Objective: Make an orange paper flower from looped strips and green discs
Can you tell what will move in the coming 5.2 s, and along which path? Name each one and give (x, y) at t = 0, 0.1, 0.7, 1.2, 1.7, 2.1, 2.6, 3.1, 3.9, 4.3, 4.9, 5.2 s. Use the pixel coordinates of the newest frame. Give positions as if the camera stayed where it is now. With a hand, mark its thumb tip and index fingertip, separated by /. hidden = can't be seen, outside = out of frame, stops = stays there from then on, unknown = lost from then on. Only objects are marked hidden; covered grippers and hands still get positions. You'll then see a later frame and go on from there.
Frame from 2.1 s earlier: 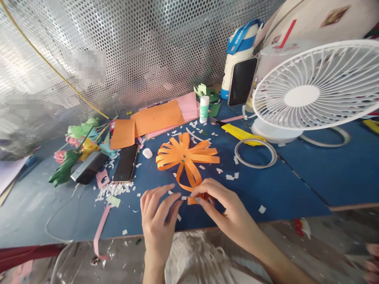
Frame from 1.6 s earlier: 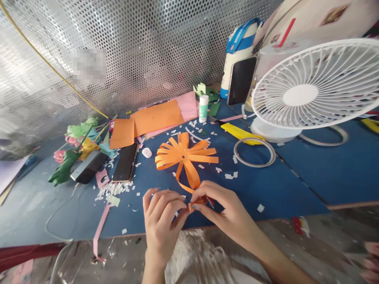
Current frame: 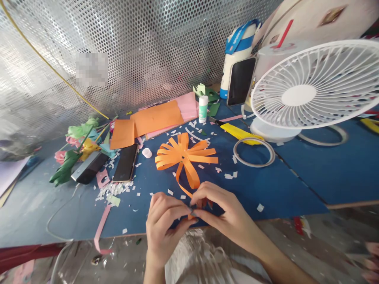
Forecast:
orange looped paper flower: (185, 160) (185, 160) (184, 165) (190, 167) (188, 170) (190, 171) (185, 169) (185, 169) (185, 167) stops
left hand: (194, 215)/(192, 213) (193, 214)/(191, 213) (195, 232)/(191, 228) (190, 216)/(185, 201) (181, 189)/(179, 191) (176, 182)/(159, 161) (174, 180)/(159, 157) (175, 182)/(156, 156) (175, 172)/(155, 154) (174, 170)/(153, 153) (175, 170)/(154, 159) (178, 171)/(158, 159)
right hand: (192, 208)/(195, 210) (192, 208)/(195, 207) (194, 220)/(193, 221) (196, 156)/(194, 151) (181, 161)/(185, 163) (190, 172)/(183, 170) (186, 169)/(178, 165) (186, 169)/(179, 165) (184, 168)/(175, 163) (182, 163)/(172, 162) (183, 153)/(176, 161) (187, 152)/(193, 154)

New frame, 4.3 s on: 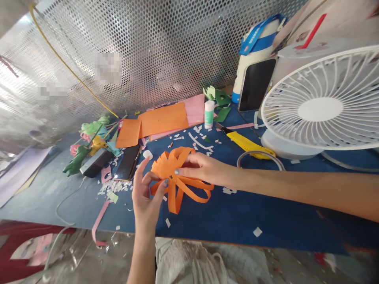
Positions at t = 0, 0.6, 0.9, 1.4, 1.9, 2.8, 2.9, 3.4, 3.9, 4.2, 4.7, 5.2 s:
left hand: (166, 178)/(148, 158) (166, 179)/(149, 164) (168, 180)/(152, 165) (175, 180)/(159, 165) (173, 177)/(153, 164) (174, 177)/(154, 170) (175, 177)/(154, 170) (171, 177)/(155, 168) (173, 177)/(157, 166) (172, 176)/(157, 166) (175, 178)/(158, 167) (178, 181)/(157, 168)
right hand: (172, 173)/(165, 169) (173, 164)/(169, 169) (177, 164)/(184, 165) (176, 176)/(178, 174) (176, 174)/(179, 174) (177, 174)/(181, 176) (177, 174)/(181, 177) (178, 171)/(179, 172) (176, 176)/(179, 175) (180, 164)/(181, 166) (178, 172)/(182, 166) (180, 184)/(179, 178)

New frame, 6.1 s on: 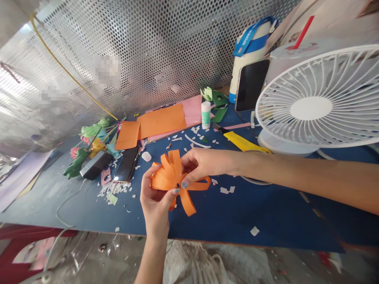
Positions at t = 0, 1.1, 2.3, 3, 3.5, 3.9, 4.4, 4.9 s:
orange looped paper flower: (175, 178) (177, 178) (144, 150) (151, 165) (154, 171) (147, 177) stops
small green paper disc: (205, 140) (205, 140) (205, 140) (202, 138) (192, 139) (177, 157) (158, 158) (159, 165)
white and green glue stick: (206, 115) (206, 115) (206, 115) (206, 115) (206, 115) (206, 115) (206, 115) (197, 130)
left hand: (179, 185)/(158, 169) (180, 184)/(158, 170) (120, 140)/(127, 130) (146, 165)/(145, 147) (145, 166)/(149, 155) (138, 165)/(142, 159) (161, 162)/(156, 162) (157, 165)/(162, 164)
right hand: (186, 195)/(172, 182) (184, 195)/(177, 183) (187, 124)/(182, 123) (206, 137)/(206, 138) (197, 136)/(192, 138) (175, 155)/(179, 154) (173, 143)/(166, 138) unknown

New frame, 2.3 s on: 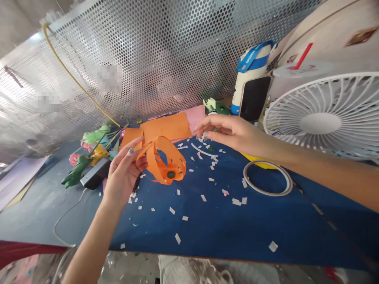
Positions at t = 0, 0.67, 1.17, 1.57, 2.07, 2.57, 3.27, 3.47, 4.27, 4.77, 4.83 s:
orange looped paper flower: (162, 161) (164, 176) (166, 182) (161, 189) stops
small green paper disc: (207, 147) (209, 147) (202, 148) (191, 167) (173, 167) (174, 174) (168, 166) (169, 169) (172, 170) (166, 165) (166, 167)
white and green glue stick: (211, 121) (211, 121) (211, 121) (211, 121) (211, 121) (205, 136) (192, 165) (192, 166) (195, 168) (187, 165) (188, 169)
left hand: (135, 149)/(140, 139) (158, 175)/(155, 156) (156, 175)/(159, 164) (149, 175)/(153, 169) (176, 172)/(170, 172) (172, 175)/(175, 174) (165, 170)/(172, 165) (167, 172)/(173, 168) (165, 176)/(176, 174) (162, 169)/(166, 166) (162, 170)/(166, 169)
right hand: (203, 134)/(195, 133) (212, 147)/(213, 147) (207, 146)/(201, 147) (189, 165)/(192, 164) (190, 153)/(181, 148) unknown

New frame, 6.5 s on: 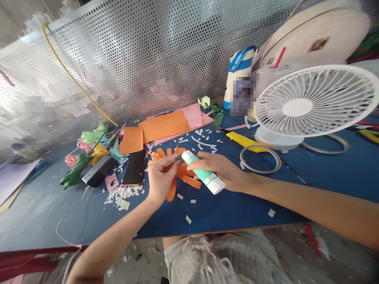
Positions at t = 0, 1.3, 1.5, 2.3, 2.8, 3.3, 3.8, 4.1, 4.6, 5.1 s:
small green paper disc: (179, 160) (180, 161) (180, 161) (181, 160) (183, 162) (195, 174) (197, 176) (196, 175) (191, 168) (189, 165)
white and green glue stick: (203, 172) (204, 176) (204, 174) (211, 155) (210, 154) (214, 147) (215, 148) (211, 153) (211, 146) (203, 153)
left hand: (180, 161)/(183, 154) (182, 159)/(187, 160) (181, 159)/(186, 160) (180, 157)/(182, 159) (183, 160)/(184, 154) (195, 172)/(197, 156) (197, 174)/(198, 157) (196, 173)/(198, 158) (191, 165)/(195, 160) (187, 164)/(189, 165)
right hand: (198, 174)/(188, 171) (196, 172)/(188, 171) (195, 174)/(189, 169) (202, 159)/(196, 150) (202, 159)/(198, 147) (200, 157)/(206, 140) (202, 155)/(202, 145) (203, 157)/(197, 148) (200, 152)/(201, 141) (195, 168)/(194, 147)

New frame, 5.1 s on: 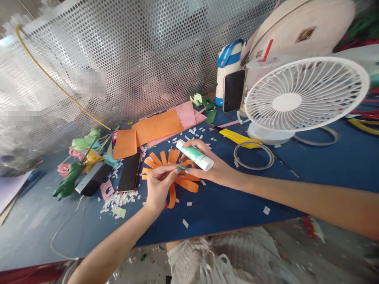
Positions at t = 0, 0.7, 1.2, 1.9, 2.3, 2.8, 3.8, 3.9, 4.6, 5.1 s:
small green paper disc: (182, 169) (181, 169) (179, 167) (174, 163) (175, 163) (176, 164) (178, 164) (178, 164) (173, 160) (176, 163)
white and green glue stick: (195, 155) (202, 153) (206, 150) (201, 177) (198, 179) (198, 182) (199, 184) (199, 183) (213, 161) (207, 160)
left hand: (180, 168)/(182, 168) (179, 167)/(178, 163) (179, 168)/(176, 162) (173, 164)/(172, 164) (175, 165)/(174, 162) (177, 165)/(172, 153) (178, 167)/(177, 155) (178, 167)/(177, 154) (171, 160)/(170, 160) (174, 163)/(177, 158)
right hand: (188, 171)/(185, 150) (192, 162)/(190, 149) (195, 159)/(194, 148) (190, 181)/(190, 168) (190, 181)/(190, 171) (195, 184)/(190, 176) (194, 184)/(189, 175) (194, 183)/(189, 174) (198, 163)/(203, 153) (195, 167)/(194, 155)

